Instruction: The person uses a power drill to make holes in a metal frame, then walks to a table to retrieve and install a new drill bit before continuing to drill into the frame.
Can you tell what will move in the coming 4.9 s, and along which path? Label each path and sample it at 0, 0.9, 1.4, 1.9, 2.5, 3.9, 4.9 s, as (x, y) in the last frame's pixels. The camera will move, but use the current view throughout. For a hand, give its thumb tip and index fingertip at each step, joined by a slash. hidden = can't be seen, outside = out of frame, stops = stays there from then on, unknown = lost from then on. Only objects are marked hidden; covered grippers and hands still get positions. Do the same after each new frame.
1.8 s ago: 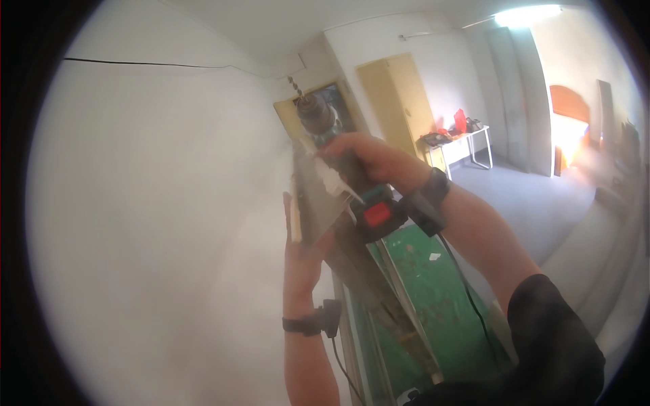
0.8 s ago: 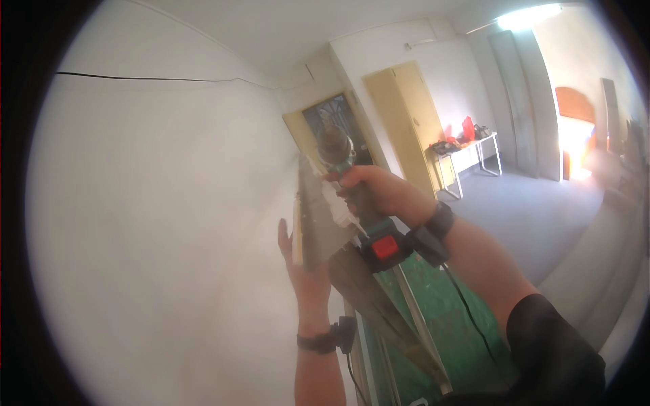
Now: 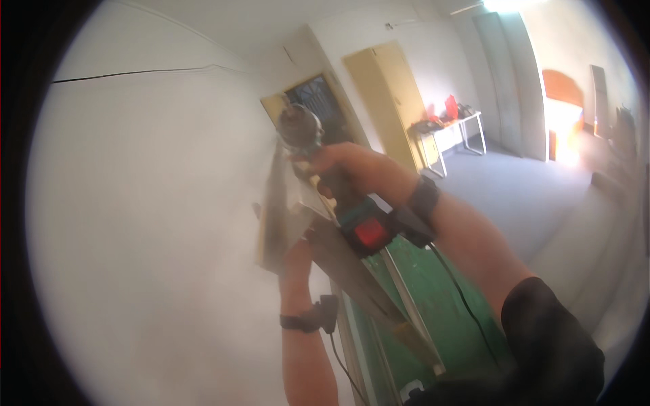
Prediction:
teal cordless power drill: (331, 179) (329, 181) (323, 176) (338, 208) (362, 233) (328, 239) (324, 242)
large metal window frame: (327, 249) (316, 246) (311, 241) (322, 248) (319, 259) (284, 263) (280, 263)
left hand: (287, 216)/(280, 210) (282, 223)/(273, 202) (262, 206)/(263, 193) (285, 217)/(251, 203) (285, 238)/(264, 219) (244, 246)/(234, 233) (232, 240)/(223, 227)
right hand: (305, 165)/(288, 165) (308, 164)/(294, 165) (306, 168)/(296, 166) (324, 201)/(312, 196) (365, 213)/(326, 219) (319, 232)/(290, 223) (315, 227)/(288, 220)

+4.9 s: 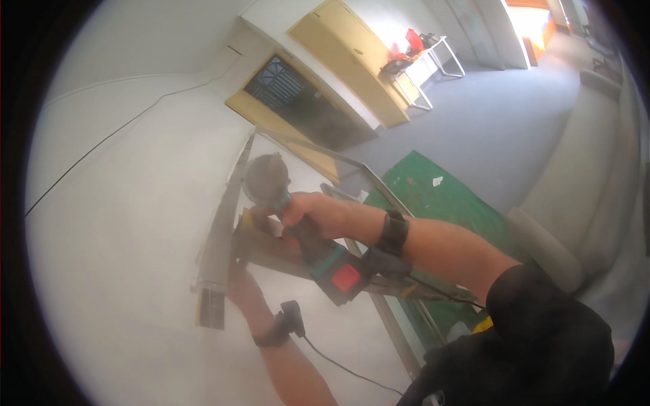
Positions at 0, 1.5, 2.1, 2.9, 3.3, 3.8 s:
teal cordless power drill: (300, 225) (272, 252) (276, 258) (298, 261) (313, 253) (148, 111)
large metal window frame: (276, 254) (259, 272) (262, 273) (287, 286) (311, 280) (319, 280)
left hand: (225, 251)/(216, 241) (208, 282)/(200, 265) (207, 284)/(199, 266) (250, 288)/(228, 284) (252, 284)/(229, 276) (240, 287)/(221, 270)
right hand: (284, 216)/(261, 216) (253, 239)/(248, 244) (256, 241)/(253, 249) (285, 253)/(266, 252) (297, 242)/(275, 234) (174, 122)/(122, 85)

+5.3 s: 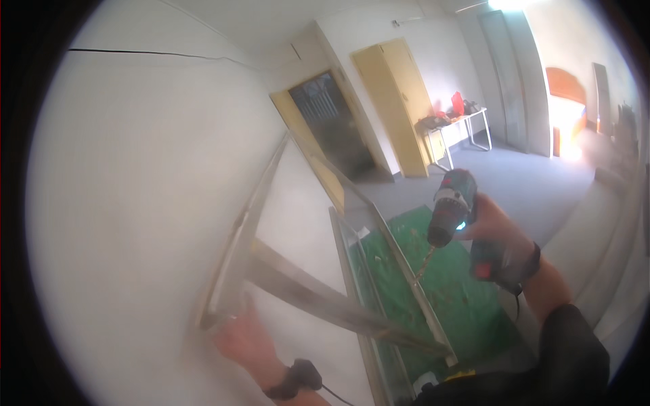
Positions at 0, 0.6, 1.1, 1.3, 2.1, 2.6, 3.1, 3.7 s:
teal cordless power drill: (460, 213) (479, 261) (513, 260) (530, 274) (487, 288) (492, 274) (493, 280) (501, 292)
large metal window frame: (300, 284) (401, 266) stops
left hand: (217, 325)/(214, 291) outside/(500, 387) (431, 311)/(448, 301) (410, 275)/(421, 270) (472, 312)/(475, 314) (432, 332)/(431, 332) (440, 305)/(441, 304) (451, 308)/(443, 290)
right hand: (452, 236)/(444, 198) (474, 273)/(472, 248) (506, 267)/(507, 256) (524, 279)/(514, 262) (490, 307)/(473, 302) (490, 277)/(474, 280) (487, 281)/(478, 280) (496, 290)/(493, 295)

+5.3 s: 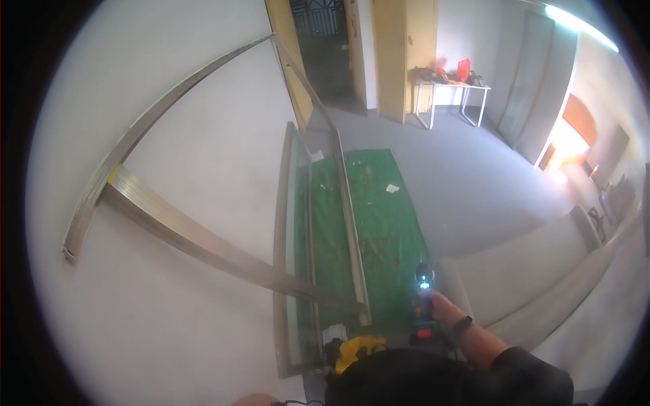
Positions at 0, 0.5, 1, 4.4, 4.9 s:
teal cordless power drill: (425, 296) (426, 305) (424, 305) (466, 297) (625, 264)
right hand: (420, 294)/(417, 298) (424, 301)/(422, 305) (421, 305)/(419, 308) (465, 291)/(461, 285) (636, 264)/(644, 220)

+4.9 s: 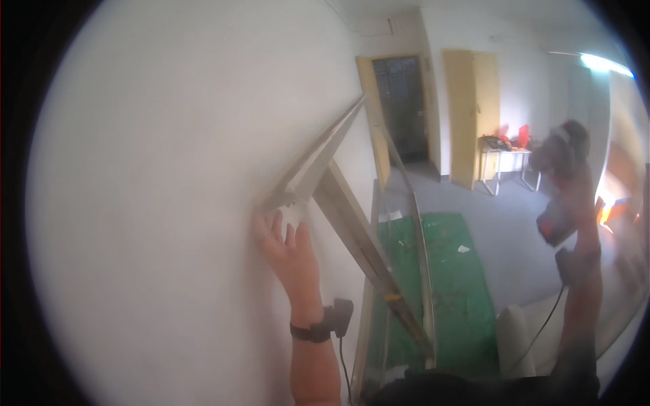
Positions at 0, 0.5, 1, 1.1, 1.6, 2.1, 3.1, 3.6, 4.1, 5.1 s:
teal cordless power drill: (561, 178) (536, 28) (479, 81) (462, 55) (416, 23) (399, 26) stops
large metal window frame: (355, 228) (355, 228) (477, 231) (468, 210) (436, 165) (430, 164) (434, 172) (435, 173) (435, 173) (445, 172)
left hand: (309, 217)/(273, 201) (434, 200)/(414, 162) (461, 153)/(449, 143) (448, 132)/(437, 119) (416, 73)/(406, 72) (402, 67)/(374, 51) (402, 63)/(371, 43) (407, 66)/(373, 47) (408, 66)/(375, 45) (397, 36)/(408, 52)
right hand: (564, 170)/(567, 148) (552, 54)/(542, 24) (506, 95)/(495, 73) (490, 79)/(479, 60) (444, 38)/(433, 26) (431, 39)/(419, 29) (432, 39)/(424, 33) (435, 36)/(427, 33) (439, 37)/(427, 33) (436, 36)/(423, 24)

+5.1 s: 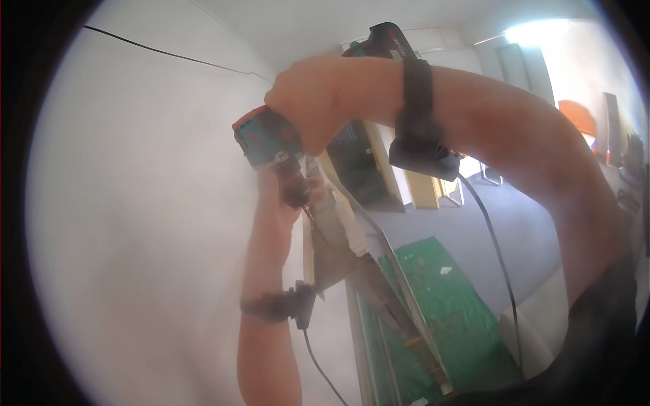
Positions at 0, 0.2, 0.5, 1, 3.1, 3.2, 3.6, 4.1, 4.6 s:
teal cordless power drill: (274, 136) (278, 134) (271, 137) (273, 138) (287, 124) (288, 125) (289, 143) (291, 140) (292, 137)
large metal window frame: (369, 282) (374, 280) (374, 277) (378, 272) (373, 274) (373, 275) (368, 286) (370, 281) (373, 284)
left hand: (261, 170)/(293, 161) (277, 177)/(310, 171) (284, 182)/(304, 168) (282, 182)/(301, 165) (282, 170)/(303, 149) (283, 171)/(303, 150) (286, 185)/(305, 162) (275, 181)/(297, 158) (278, 179)/(299, 158)
right hand: (316, 137)/(300, 121) (320, 135)/(307, 116) (315, 133)/(301, 114) (318, 136)/(305, 118) (333, 131)/(320, 113) (334, 131)/(321, 112) (319, 150)/(328, 133) (321, 129)/(306, 124) (318, 132)/(316, 123)

